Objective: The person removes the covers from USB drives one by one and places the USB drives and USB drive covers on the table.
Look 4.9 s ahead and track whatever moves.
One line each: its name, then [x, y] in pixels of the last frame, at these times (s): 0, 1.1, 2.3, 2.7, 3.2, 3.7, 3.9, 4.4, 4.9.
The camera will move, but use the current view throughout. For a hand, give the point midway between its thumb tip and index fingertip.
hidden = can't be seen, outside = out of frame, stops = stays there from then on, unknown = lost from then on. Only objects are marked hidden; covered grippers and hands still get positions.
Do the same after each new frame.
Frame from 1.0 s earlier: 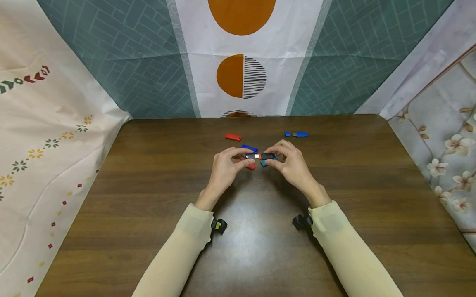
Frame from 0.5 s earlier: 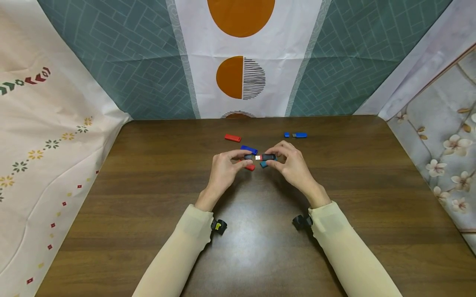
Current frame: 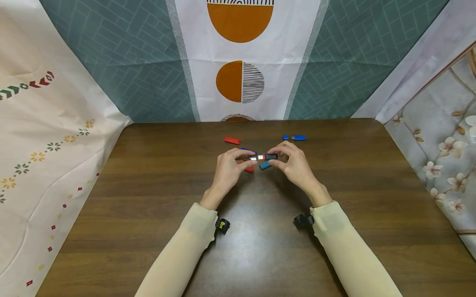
black USB drive with red accent: [269, 157] [299, 142] [299, 146] stops
black USB cap: [253, 158] [279, 143] [285, 145] stops
left hand: [253, 158] [280, 143] [286, 145] [287, 144] [287, 144] [286, 144] [284, 143] [280, 137] [268, 135]
right hand: [266, 158] [299, 142] [299, 145] [299, 145] [298, 145] [298, 144] [298, 143] [293, 136] [278, 138]

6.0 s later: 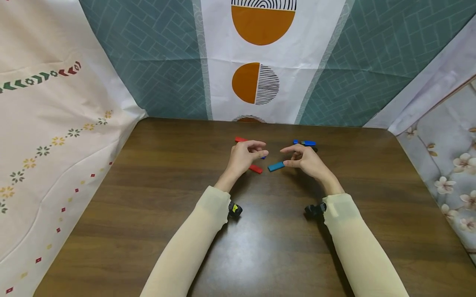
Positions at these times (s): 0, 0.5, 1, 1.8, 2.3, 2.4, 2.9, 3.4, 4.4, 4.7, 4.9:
teal USB drive: [277, 166] [277, 166] [278, 165] [277, 166] [275, 165] [275, 165] [278, 164] [276, 163] [266, 165] stops
teal USB cap: [270, 168] [270, 168] [270, 168] [270, 167] [267, 165] [268, 165] [271, 164] [267, 163] [257, 165] stops
left hand: [265, 149] [262, 155] [259, 158] [258, 162] [261, 163] [262, 163] [268, 163] [264, 163] [258, 166] stops
right hand: [280, 157] [278, 162] [275, 164] [274, 166] [271, 166] [272, 166] [275, 165] [271, 164] [261, 166] stops

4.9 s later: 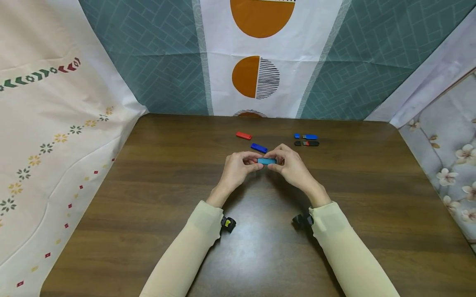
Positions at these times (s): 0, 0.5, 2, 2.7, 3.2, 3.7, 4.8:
teal USB drive: [269, 161] [270, 160] [270, 160] [283, 153] [281, 154] [280, 155] [300, 148]
teal USB cap: [260, 161] [261, 159] [261, 159] [252, 152] [255, 153] [256, 154] [271, 150]
left hand: [260, 161] [261, 160] [261, 160] [254, 155] [255, 154] [256, 155] [272, 151]
right hand: [264, 162] [266, 162] [268, 161] [279, 156] [278, 156] [278, 157] [298, 150]

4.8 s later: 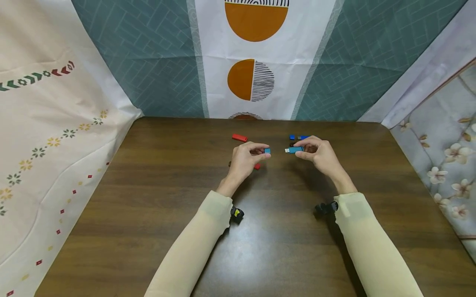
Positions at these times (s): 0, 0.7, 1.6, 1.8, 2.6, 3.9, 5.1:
teal USB drive: [295, 149] [309, 147] [310, 150] stops
teal USB cap: [267, 151] [287, 147] [291, 149] [292, 150] stops
left hand: [268, 152] [288, 149] [293, 151] [294, 152] [295, 151] [291, 143] [260, 140]
right hand: [293, 151] [309, 147] [309, 150] [308, 151] [307, 151] [303, 146] [276, 153]

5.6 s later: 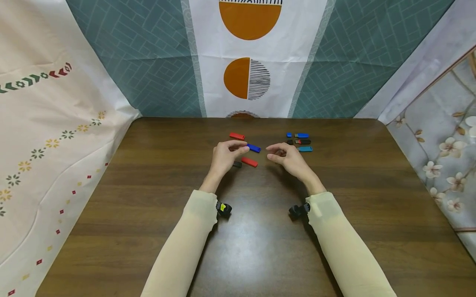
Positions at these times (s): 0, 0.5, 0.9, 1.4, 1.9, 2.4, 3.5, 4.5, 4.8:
red USB drive: [251, 163] [251, 163] [251, 163] [251, 163] [251, 162] [250, 161] [252, 159] [264, 160] [269, 164]
red USB cap: [244, 160] [244, 160] [244, 160] [244, 160] [246, 159] [244, 159] [246, 158] [255, 158] [261, 163]
left hand: [246, 146] [245, 152] [244, 154] [243, 155] [243, 156] [241, 156] [244, 154] [255, 157] [257, 160]
right hand: [265, 153] [261, 153] [258, 156] [253, 159] [250, 159] [247, 160] [248, 160] [259, 161] [263, 164]

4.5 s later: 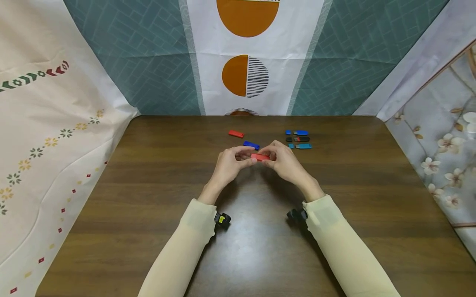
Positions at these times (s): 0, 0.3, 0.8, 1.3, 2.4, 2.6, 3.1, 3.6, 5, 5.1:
red USB drive: [263, 158] [267, 162] [268, 162] [269, 162] [266, 157] [266, 157] [267, 158] [271, 154] [276, 152] [277, 152]
left hand: [253, 155] [256, 157] [259, 162] [260, 164] [257, 159] stops
right hand: [258, 159] [262, 162] [264, 164] [265, 164] [263, 159] [263, 159] [264, 160] [268, 156] [273, 154] [274, 153]

